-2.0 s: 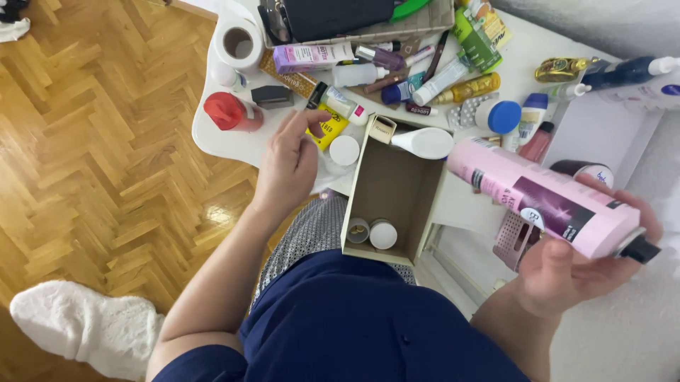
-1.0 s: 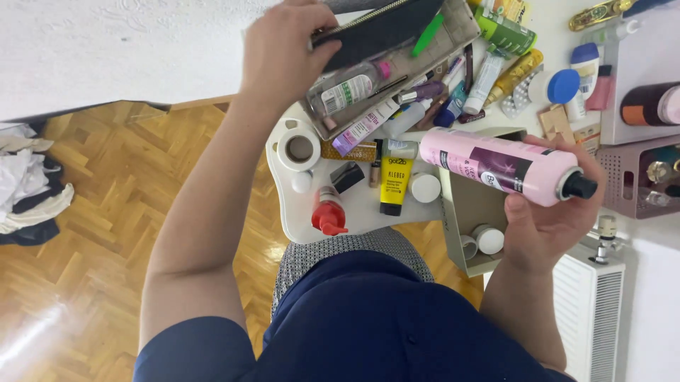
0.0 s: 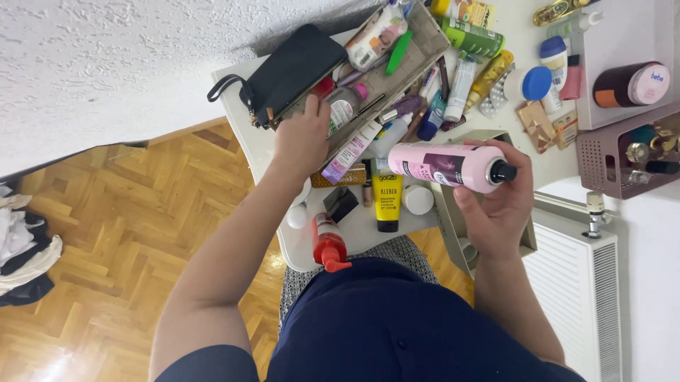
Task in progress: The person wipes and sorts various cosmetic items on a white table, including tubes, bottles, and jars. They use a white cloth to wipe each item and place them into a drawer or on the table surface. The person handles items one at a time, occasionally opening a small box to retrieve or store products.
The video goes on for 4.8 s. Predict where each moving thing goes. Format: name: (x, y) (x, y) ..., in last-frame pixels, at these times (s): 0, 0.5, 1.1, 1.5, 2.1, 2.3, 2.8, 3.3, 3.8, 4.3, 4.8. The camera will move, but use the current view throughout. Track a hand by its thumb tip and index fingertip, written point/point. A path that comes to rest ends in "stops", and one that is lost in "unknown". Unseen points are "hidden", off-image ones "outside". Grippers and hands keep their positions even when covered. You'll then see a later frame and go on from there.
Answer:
pink spray can: (448, 167) (456, 142) (324, 130) (322, 125) (322, 125) (322, 125) (322, 125) (322, 125) (322, 125) hidden hidden
clear bottle with pink cap: (340, 109) (310, 113) (227, 208) (250, 245) (450, 297) (516, 291) (639, 298) (677, 275) outside outside outside
white wipe: hidden hidden hidden (220, 301) (393, 381) (433, 348) outside outside (644, 245) (626, 162) (613, 144)
left hand: (324, 146)/(321, 108) (323, 152)/(295, 101) (251, 246)/(208, 173) (255, 294)/(251, 216) (429, 331)/(448, 297) (421, 318)/(444, 293) outside outside (650, 247)/(633, 217) (631, 162)/(616, 145) (615, 144)/(599, 132)
right hand: (456, 184)/(495, 142) (465, 160)/(506, 117) (316, 144)/(321, 108) (333, 159)/(358, 98) (548, 320)/(466, 255) (603, 335)/(569, 270) outside outside outside outside outside

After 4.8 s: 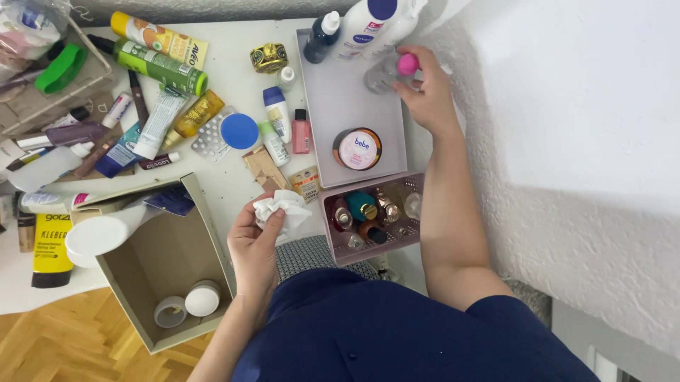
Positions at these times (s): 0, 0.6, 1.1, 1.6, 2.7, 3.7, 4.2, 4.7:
white wipe: (283, 211) (298, 199) (227, 238) (144, 307) (101, 326) hidden hidden (61, 378)
open cardboard box: (159, 265) (159, 265) (159, 265) (159, 265) (156, 270) (190, 261) stops
roll-on deodorant with white cap: (55, 202) (55, 202) (55, 202) (55, 202) (55, 202) (55, 202) (76, 190) (100, 370)
left hand: (281, 211)/(273, 196) (297, 197)/(290, 184) (226, 236)/(212, 221) (134, 310)/(119, 294) (117, 307)/(93, 296) (92, 259)/(89, 238) (80, 203)/(66, 189) outside/(101, 355)
right hand: (396, 84)/(399, 52) (404, 82)/(411, 49) (389, 112)/(422, 59) (273, 184)/(272, 146) (197, 246)/(214, 208) (249, 233)/(252, 215) (194, 281)/(192, 273) (125, 354)/(119, 310)

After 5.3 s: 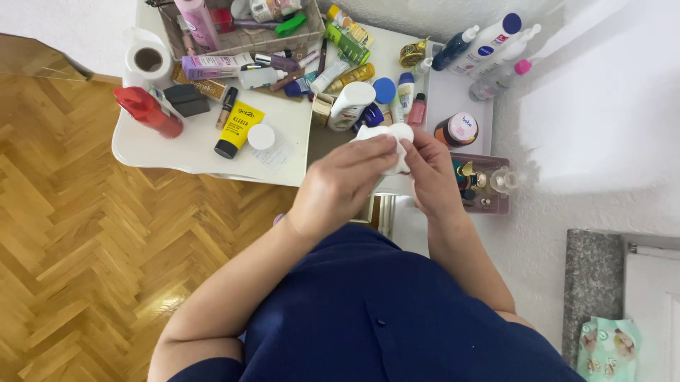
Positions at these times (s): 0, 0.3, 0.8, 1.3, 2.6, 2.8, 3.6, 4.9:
white wipe: (380, 143) (394, 160) (401, 159) (293, 201) (260, 209) (261, 208) (199, 161) (56, 99)
roll-on deodorant with white cap: (395, 140) (403, 140) (413, 138) (401, 141) (361, 137) stops
left hand: (385, 166)/(399, 161) (392, 173)/(414, 167) (406, 181)/(425, 176) (294, 212)/(302, 205) (263, 216)/(267, 209) (265, 216)/(269, 208) (200, 171)/(202, 165) (54, 98)/(63, 93)
right hand: (403, 138)/(389, 132) (413, 140)/(402, 133) (425, 135)/(413, 128) (412, 131)/(411, 128) (361, 145)/(369, 125) (366, 143)/(373, 125) (318, 135)/(324, 142) (232, 81)/(226, 69)

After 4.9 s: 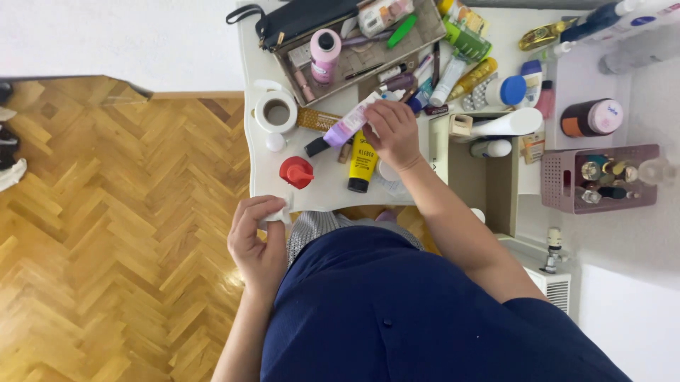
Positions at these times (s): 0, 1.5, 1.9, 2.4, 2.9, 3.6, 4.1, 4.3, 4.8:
purple and white carton: (353, 119) (550, 243) (580, 281) (582, 294) (581, 302) (571, 295) (559, 286) (553, 281) (531, 266)
small jeweled hair clip: hidden (579, 232) (598, 256) (619, 283) (618, 292) (609, 280) (584, 256) (579, 251) (580, 239)
left hand: (273, 211)/(283, 206) (528, 253)/(532, 215) (548, 273)/(567, 252) (564, 294)/(574, 272) (554, 298)/(576, 296) (564, 302)/(574, 293) (541, 287)/(555, 281) (537, 282)/(550, 277) (510, 267)/(527, 266)
right hand: (364, 120)/(364, 113) (634, 250)/(605, 225) (652, 283)/(624, 266) (626, 285)/(630, 266) (642, 310)/(627, 260) (604, 289)/(598, 268) (590, 251)/(587, 240) (584, 244)/(580, 233) (575, 245)/(586, 228)

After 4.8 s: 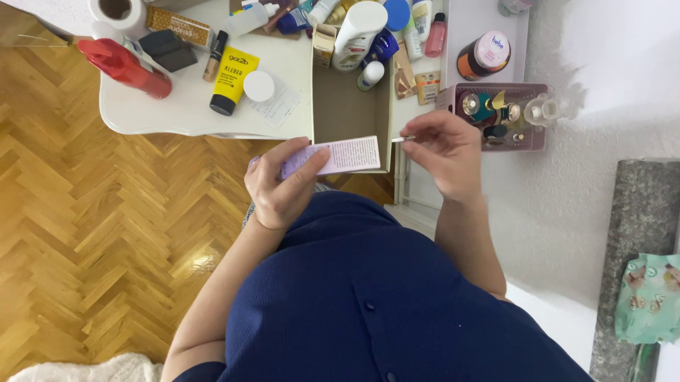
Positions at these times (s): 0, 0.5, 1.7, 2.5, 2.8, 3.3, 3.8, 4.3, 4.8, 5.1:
white wipe: hidden (288, 166) (382, 172) (365, 172) (296, 180) (217, 206) (209, 201) (212, 190) (191, 153) (163, 108)
purple and white carton: (333, 157) (323, 137) (391, 162) (384, 169) (387, 116) (332, 76) (325, 67) stops
left hand: (313, 159)/(327, 156) (318, 145)/(301, 117) (396, 201)/(406, 190) (378, 198)/(389, 189) (299, 193)/(306, 185) (223, 209)/(221, 206) (216, 206)/(215, 202) (217, 196)/(215, 192) (195, 163)/(193, 157) (167, 118)/(164, 109)
right hand: (397, 146)/(409, 126) (380, 156)/(382, 142) (405, 140)/(401, 119) (398, 150)/(398, 129) (403, 104)/(413, 73) (336, 89)/(334, 62) (330, 79)/(324, 51) (335, 90)/(339, 68) (335, 86)/(339, 79) (266, 31)/(262, 36)

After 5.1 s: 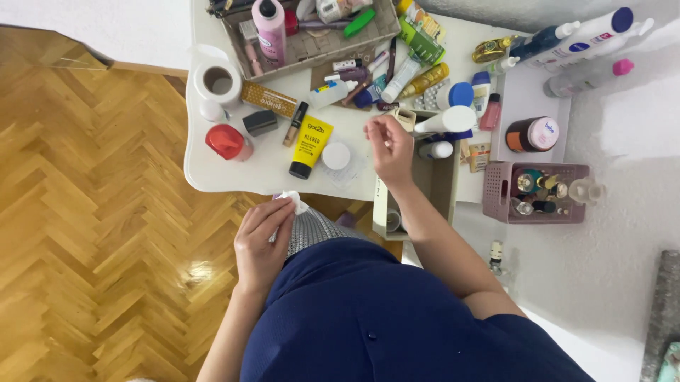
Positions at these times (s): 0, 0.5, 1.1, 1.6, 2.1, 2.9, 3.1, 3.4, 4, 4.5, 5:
white wipe: (291, 203) (285, 156) (285, 147) (407, 130) (483, 186) (332, 206) (322, 220) (317, 221) (283, 202) (255, 183) (271, 167)
small purple bottle with silver cap: (348, 75) (347, 74) (344, 72) (399, 109) (499, 175) (416, 165) (403, 160) (395, 159) stops
left hand: (293, 210)/(294, 204) (281, 165)/(284, 157) (286, 151)/(293, 140) (394, 148)/(406, 142) (472, 213)/(488, 213) (335, 217)/(338, 216) (323, 228)/(326, 228) (319, 229)/(321, 230) (286, 213)/(285, 211) (257, 195)/(254, 189) (265, 177)/(271, 168)
right hand: (369, 124)/(364, 128) (336, 77)/(329, 78) (344, 82)/(340, 72) (406, 125)/(404, 111) (505, 181)/(495, 165) (419, 170)/(424, 155) (403, 167)/(408, 154) (395, 167)/(407, 156) (411, 164)/(431, 156) (316, 164)/(300, 152) (305, 162)/(286, 153)

